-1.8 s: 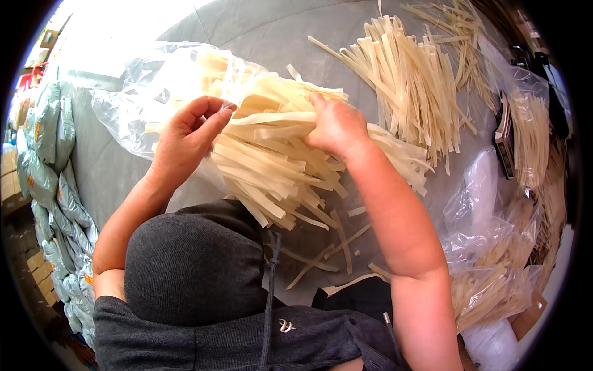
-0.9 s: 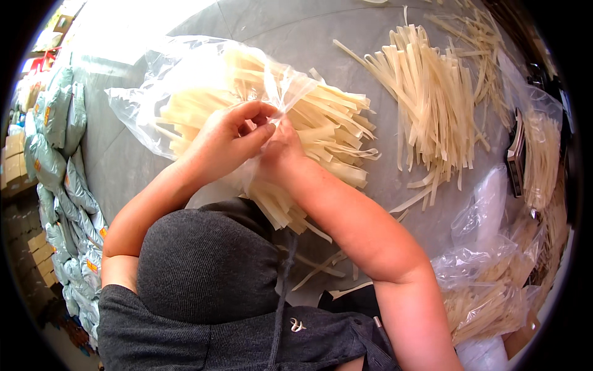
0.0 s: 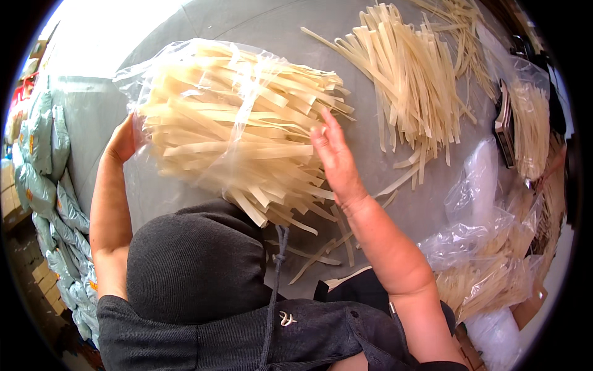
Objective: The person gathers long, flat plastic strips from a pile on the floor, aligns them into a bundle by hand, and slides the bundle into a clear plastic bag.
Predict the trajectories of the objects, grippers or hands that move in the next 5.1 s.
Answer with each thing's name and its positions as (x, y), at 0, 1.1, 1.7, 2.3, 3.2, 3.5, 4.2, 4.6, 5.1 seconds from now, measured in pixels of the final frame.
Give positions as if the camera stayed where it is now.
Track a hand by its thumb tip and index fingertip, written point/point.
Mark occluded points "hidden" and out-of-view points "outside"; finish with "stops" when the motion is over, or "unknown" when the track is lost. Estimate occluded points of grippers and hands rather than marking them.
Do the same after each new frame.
clear plastic bag of strips: (227, 121) (256, 141) stops
small handful of cream strips: hidden (389, 198) (372, 217) (386, 209) (350, 242) (394, 262) (383, 173) (353, 140) (337, 141)
left hand: (134, 106)/(151, 109) (354, 128)/(363, 126) (352, 160)/(356, 160) (346, 158)/(351, 158) (355, 158)/(361, 159) (353, 157)/(359, 158) (405, 177)/(397, 162) (380, 103)/(380, 109) (354, 83)/(352, 103)
right hand: (324, 131)/(332, 115) (408, 173)/(412, 180) (371, 219)/(375, 221) (377, 217)/(381, 214) (351, 244)/(353, 239) (389, 263)/(391, 256) (380, 167)/(378, 161) (365, 132)/(369, 122) (349, 139)/(379, 83)

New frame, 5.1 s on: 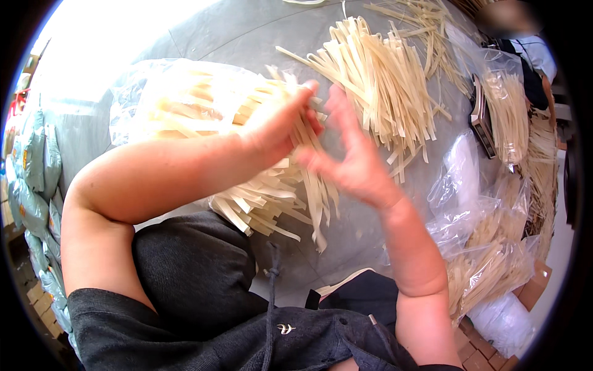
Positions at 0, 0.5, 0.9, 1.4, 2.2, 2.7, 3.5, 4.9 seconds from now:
clear plastic bag of strips: (204, 116) (209, 140) (204, 136) (208, 140) (215, 131) stops
small handful of cream strips: (306, 144) (283, 131) (271, 129) hidden hidden hidden hidden hidden
thick bundle of cream strips: (375, 82) (375, 82) (375, 82) (375, 82) (374, 96) (383, 150) (389, 158) (384, 182)
left hand: (315, 89)/(316, 109) (222, 129)/(214, 119) (193, 104)/(194, 100) (218, 109)/(218, 108) (237, 104)/(244, 67) (344, 112)/(322, 95) (371, 126)/(367, 110) (372, 201)/(375, 196)
right hand: (314, 137)/(335, 85) (319, 168)/(313, 134) (285, 149)/(264, 118) (250, 132)/(252, 101) (378, 142)/(386, 114) (390, 202)/(398, 163) (400, 133)/(397, 107) (375, 209)/(383, 159)

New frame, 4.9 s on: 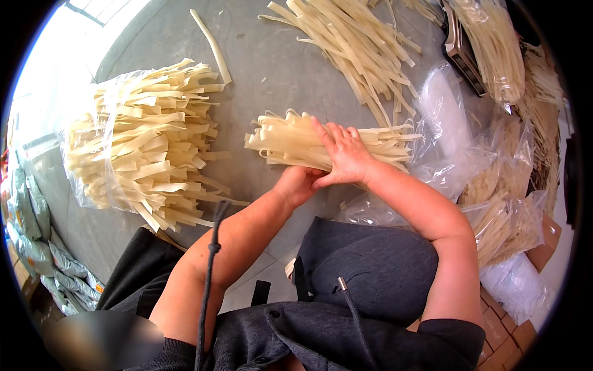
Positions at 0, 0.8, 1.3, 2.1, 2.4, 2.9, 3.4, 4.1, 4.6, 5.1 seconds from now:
clear plastic bag of strips: (134, 141) (134, 141) (134, 141) (134, 141) (116, 150) (91, 159) (107, 153) (115, 153) (137, 142) (128, 141)
thick bundle of cream strips: (324, 144) (313, 119) (316, 97) (234, 40) (147, 135) (167, 152) (130, 168) hidden hidden hidden
medium bundle of cream strips: (345, 51) (345, 51) (345, 51) (345, 51) (345, 51) (345, 51) (345, 51) (345, 51) (345, 51) (331, 36)
left hand: (317, 169)/(323, 161) (299, 151)/(292, 131) (299, 136)/(303, 108) (121, 163)/(108, 149) (95, 144)/(98, 141) (74, 152)/(79, 144) (93, 149)/(96, 144) (53, 146)/(53, 148) (68, 128)/(63, 110) (104, 163)/(101, 134)
right hand: (319, 179)/(317, 116) (312, 142)/(302, 95) (319, 113)/(318, 65) (245, 98)/(233, 16) (157, 157)/(139, 97) (180, 154)/(143, 121) (118, 187)/(101, 158) (133, 151)/(149, 89) (265, 120)/(285, 77) (329, 64)/(334, 38)

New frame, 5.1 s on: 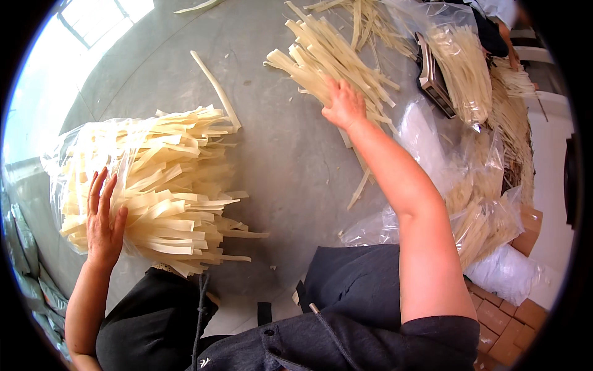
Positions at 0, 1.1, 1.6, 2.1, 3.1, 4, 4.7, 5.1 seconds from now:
clear plastic bag of strips: (144, 185) (133, 189) (119, 201) (112, 207) (102, 203) (124, 191) (131, 187) (137, 185)
medium bundle of cream strips: (329, 83) (306, 135) (198, 166) (203, 192) (148, 188) hidden hidden hidden
left hand: (118, 208)/(113, 176) (104, 169)/(110, 170) (100, 169)/(105, 163) (84, 165)/(88, 162) (119, 181)/(119, 166) (44, 179)/(51, 172) (51, 165)/(49, 153) (146, 194)/(129, 156)
right hand: (326, 109)/(331, 85) (314, 155)/(316, 127) (230, 187)/(224, 155) (235, 195)/(224, 172) (138, 191)/(132, 162) (219, 112)/(225, 112) (231, 164)/(235, 170) (235, 156)/(254, 123)

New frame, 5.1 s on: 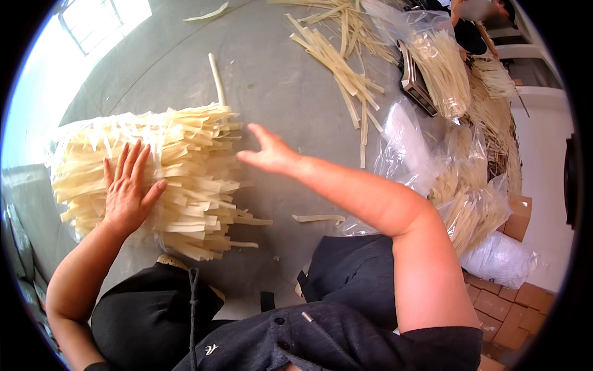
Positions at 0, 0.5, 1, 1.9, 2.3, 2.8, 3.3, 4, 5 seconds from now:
thin bundle of cream strips: (341, 70) (334, 63) (327, 117) (343, 151) (320, 169) (329, 187) (307, 173) (338, 189) (301, 167)
single cream strip: hidden hidden hidden hidden hidden (353, 138) (363, 163) hidden hidden
left hand: (158, 184)/(143, 148) (155, 184)/(140, 150) (144, 171)/(131, 136) (324, 144)/(319, 134) (317, 155)/(307, 154) (330, 190)/(324, 184) (304, 165)/(302, 159) (332, 199)/(328, 181) (289, 129)/(289, 131)
right hand: (241, 150)/(255, 123) (334, 86)/(349, 63) (323, 129)/(323, 117) (332, 161)/(329, 148) (306, 192)/(307, 172) (370, 94)/(364, 91) (390, 94)/(383, 91) (328, 128)/(322, 104) (290, 189)/(283, 129)

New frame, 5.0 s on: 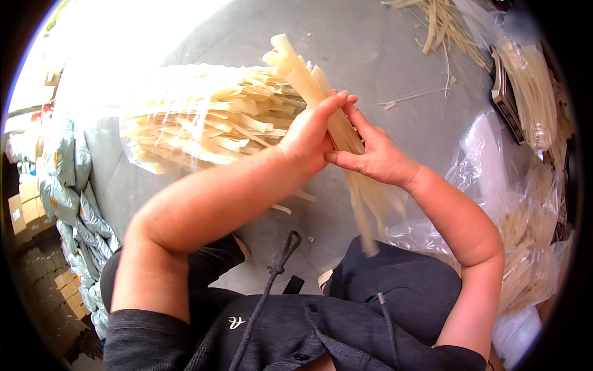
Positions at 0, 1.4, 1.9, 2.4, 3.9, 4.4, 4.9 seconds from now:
clear plastic bag of strips: (204, 121) (201, 124) (203, 130) (213, 127) (140, 102) (166, 128) (183, 136)
thin bundle of cream strips: (338, 130) (231, 147) (226, 130) hidden hidden hidden hidden
left hand: (341, 94)/(348, 100) (184, 105)/(188, 103) (186, 110)/(188, 104) (206, 114)/(212, 103) (102, 131)/(107, 122) (119, 130)/(125, 123) (71, 148)/(86, 136)
right hand: (331, 157)/(340, 96) (246, 165)/(226, 126) (199, 132)/(202, 85) (238, 107)/(257, 88) (170, 88)/(183, 85) (203, 80)/(205, 83) (221, 113)/(224, 116)

